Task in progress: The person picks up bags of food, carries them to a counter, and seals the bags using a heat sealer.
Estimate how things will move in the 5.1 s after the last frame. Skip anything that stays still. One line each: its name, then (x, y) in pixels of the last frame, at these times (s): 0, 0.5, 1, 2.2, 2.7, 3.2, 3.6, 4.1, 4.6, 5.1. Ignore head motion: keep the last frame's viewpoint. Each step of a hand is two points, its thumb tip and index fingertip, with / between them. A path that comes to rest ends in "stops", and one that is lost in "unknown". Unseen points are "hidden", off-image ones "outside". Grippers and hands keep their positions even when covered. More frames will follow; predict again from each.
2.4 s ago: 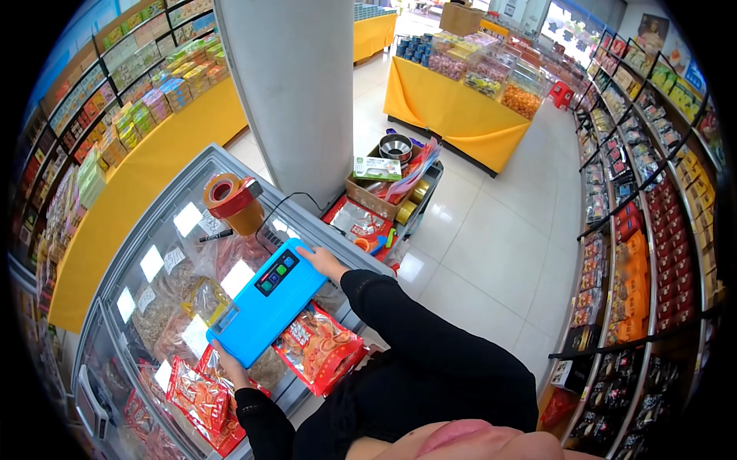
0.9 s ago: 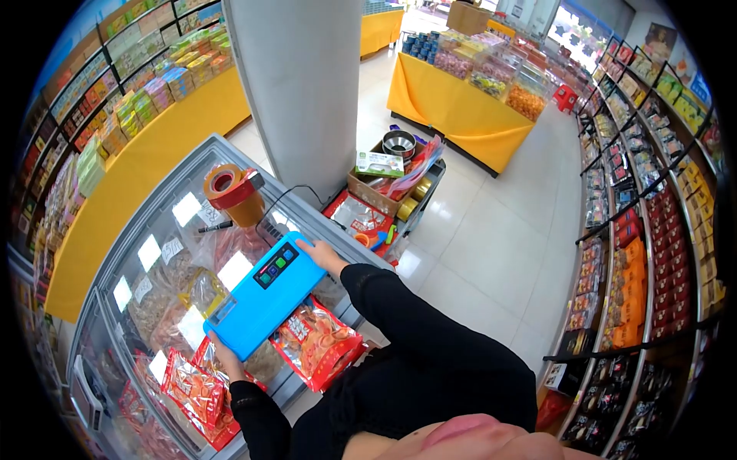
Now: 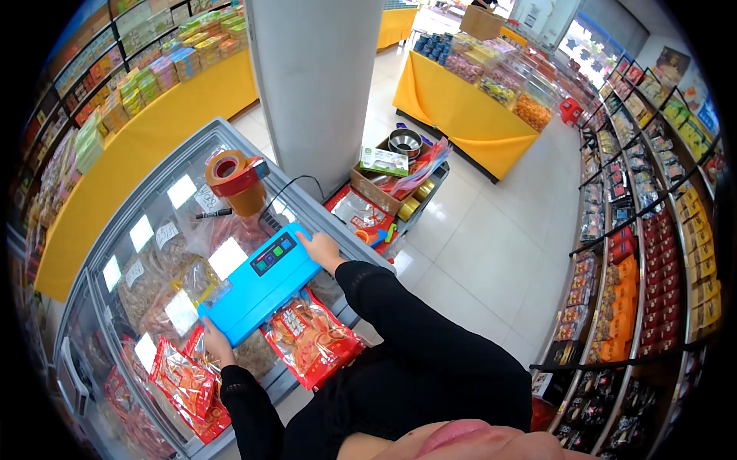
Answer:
left hand: (205, 317)/(217, 331) (206, 318)/(212, 328) (209, 317)/(199, 319) stops
right hand: (300, 234)/(314, 246) (298, 232)/(313, 243) (291, 255)/(275, 251) (294, 264)/(303, 234) stops

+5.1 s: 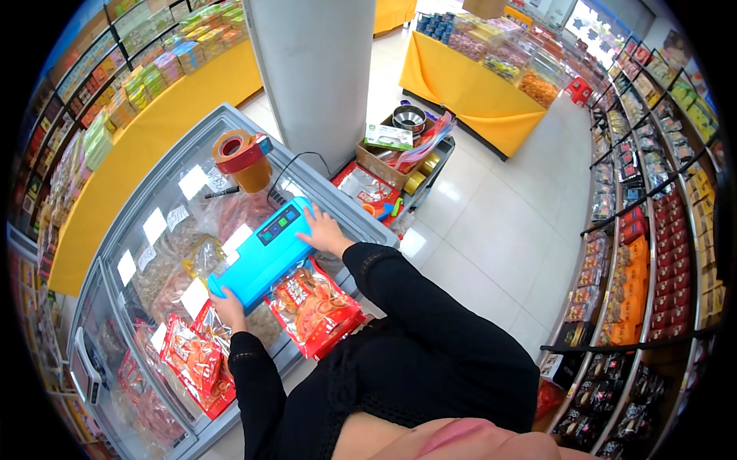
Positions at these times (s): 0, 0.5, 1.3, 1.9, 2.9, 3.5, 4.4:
right hand: (300, 236)/(308, 207) (300, 235)/(308, 207) (300, 236)/(308, 208) (299, 235)/(308, 207) (299, 222)/(298, 204) (301, 223)/(301, 203) (304, 205)/(317, 211)

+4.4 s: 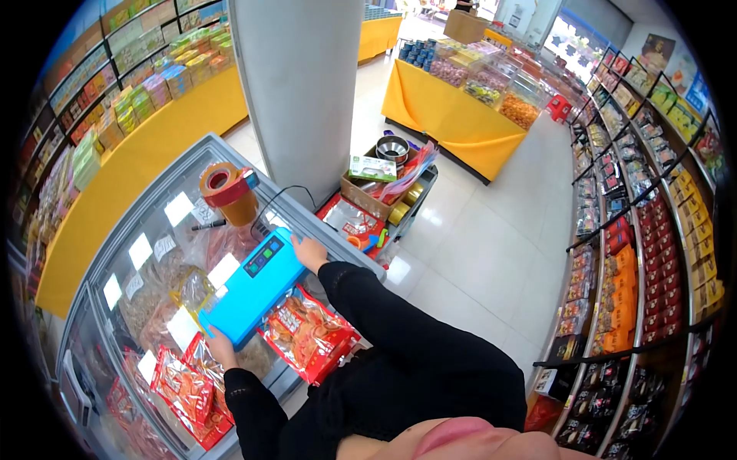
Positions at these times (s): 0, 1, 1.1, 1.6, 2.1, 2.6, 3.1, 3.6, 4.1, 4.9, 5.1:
blue heat sealer: (254, 286) (255, 287) (254, 287) (254, 288) (254, 288) (255, 289) (242, 276) stops
left hand: (207, 326)/(207, 333) (211, 320)/(216, 339) (210, 321)/(214, 338) (210, 320)/(208, 333) (209, 318)/(215, 338) (207, 333)/(213, 338) (172, 307)/(175, 306) (183, 306)/(180, 302) (211, 329)/(199, 329) (243, 373)/(239, 368) (266, 349)/(269, 348)
right hand: (292, 240)/(304, 245) (290, 240)/(303, 245) (290, 240)/(304, 245) (288, 242)/(304, 245) (286, 242)/(304, 244) (292, 241)/(303, 241) (264, 220)/(274, 199) (287, 263)/(288, 253) (332, 288)/(331, 282) (311, 288)/(310, 287) (299, 304)/(298, 300)

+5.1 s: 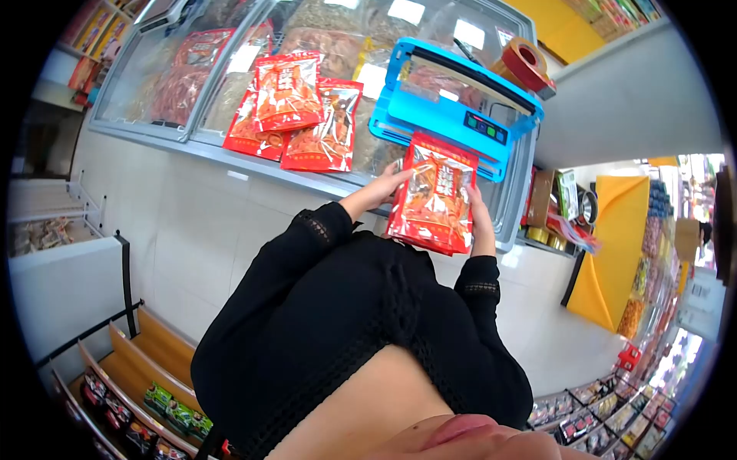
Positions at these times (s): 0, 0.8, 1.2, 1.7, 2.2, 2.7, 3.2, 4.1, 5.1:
stacked pair of red food bags: (435, 193) (309, 163) (182, 136) (218, 100) (224, 91) stops
red food bag with orange contents: (288, 91) (288, 91) (288, 91) (305, 53) (327, 47) stops
red food bag with dark contents: (326, 130) (326, 130) (326, 130) (326, 130) (326, 132) (350, 116) (409, 148) (447, 196) (428, 201)
red food bag with clear window: (250, 130) (250, 130) (250, 130) (250, 130) (267, 106) (289, 116) (314, 127) hidden hidden
left hand: (412, 172)/(402, 170) (280, 190)/(289, 178) (165, 160)/(171, 154) (196, 96)/(203, 96) (260, 117)/(257, 103) (281, 139)/(268, 108) (291, 124)/(298, 120) (427, 180)/(444, 174) (423, 158)/(428, 165)
right hand: (468, 188)/(464, 182) (365, 131)/(347, 127) (306, 130)/(310, 106) (309, 82)/(297, 66) (318, 127)/(342, 121) (334, 148)/(374, 128) (422, 199)/(459, 176) (467, 226)/(487, 201) (467, 171)/(463, 166)

